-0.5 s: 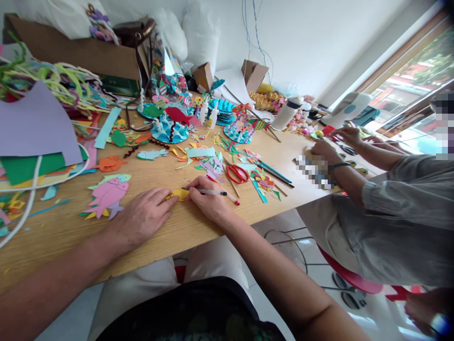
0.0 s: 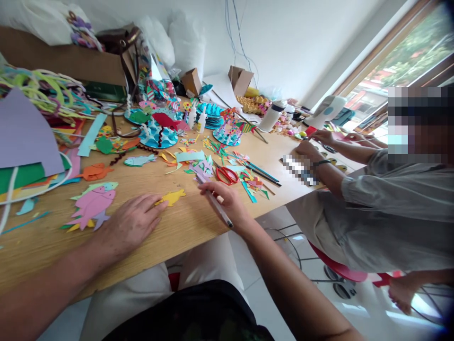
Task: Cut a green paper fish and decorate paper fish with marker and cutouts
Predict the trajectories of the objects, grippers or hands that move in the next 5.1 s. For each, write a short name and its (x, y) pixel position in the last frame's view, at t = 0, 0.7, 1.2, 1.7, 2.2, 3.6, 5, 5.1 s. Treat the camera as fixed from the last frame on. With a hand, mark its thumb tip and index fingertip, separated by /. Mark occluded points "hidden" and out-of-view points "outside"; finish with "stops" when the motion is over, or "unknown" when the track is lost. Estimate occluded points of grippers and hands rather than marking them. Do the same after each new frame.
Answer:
clear pen with black end: (216, 204) (238, 183) (214, 199) (206, 200) (199, 206) stops
right hand: (205, 195)/(196, 194) (237, 188)/(232, 184) (209, 189)/(206, 186) (185, 199)/(187, 200) (179, 207)/(178, 209) stops

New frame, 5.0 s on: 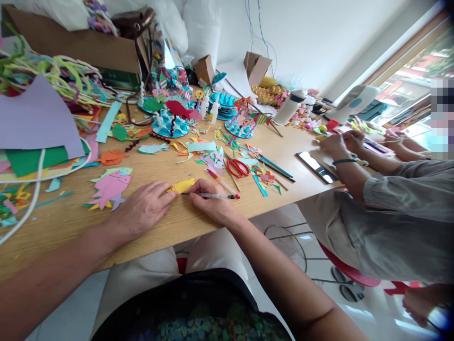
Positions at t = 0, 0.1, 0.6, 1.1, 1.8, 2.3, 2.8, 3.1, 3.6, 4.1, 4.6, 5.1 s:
clear pen with black end: (209, 195) (209, 195) (209, 195) (209, 194) (210, 194) (210, 195) (210, 195) (210, 195) (211, 195) (244, 197) (256, 172) hidden
right hand: (190, 196)/(189, 197) (190, 195)/(189, 197) (191, 195)/(190, 196) (192, 195)/(191, 196) (193, 194)/(192, 195) (193, 194)/(192, 196) (194, 195)/(193, 196) (193, 194)/(192, 195) (195, 195)/(194, 196) (223, 185)/(221, 185) (254, 177)/(246, 166) (236, 176)/(233, 179)

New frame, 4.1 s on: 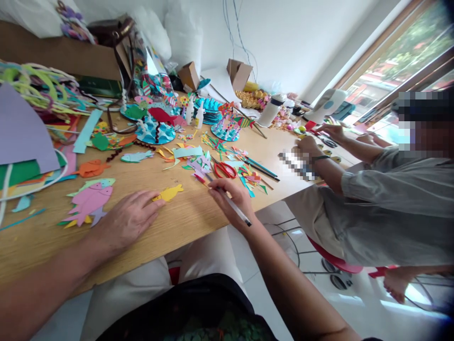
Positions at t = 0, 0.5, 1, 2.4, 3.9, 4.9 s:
clear pen with black end: (229, 201) (241, 174) hidden (235, 186) stops
red marker pen: (206, 184) (206, 184) (206, 184) (191, 190) (187, 193) (187, 191)
right hand: (209, 190)/(207, 189) (240, 179)/(233, 168) (222, 179)/(220, 182) (174, 188)/(177, 191) (173, 194)/(173, 194) (175, 192)/(174, 193)

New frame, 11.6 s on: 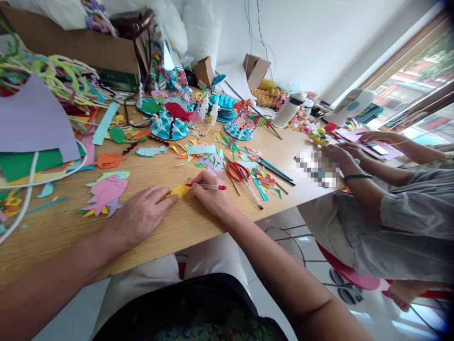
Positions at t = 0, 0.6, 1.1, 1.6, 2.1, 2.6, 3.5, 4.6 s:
red marker pen: (206, 187) (207, 186) (206, 185) (208, 186) (208, 185) (210, 184) (197, 196) (197, 195)
right hand: (194, 185)/(195, 187) (195, 186)/(194, 188) (194, 185)/(196, 187) (196, 185)/(196, 187) (197, 185)/(198, 187) (197, 184)/(198, 186) (182, 195)/(182, 195) (183, 195)/(184, 196)

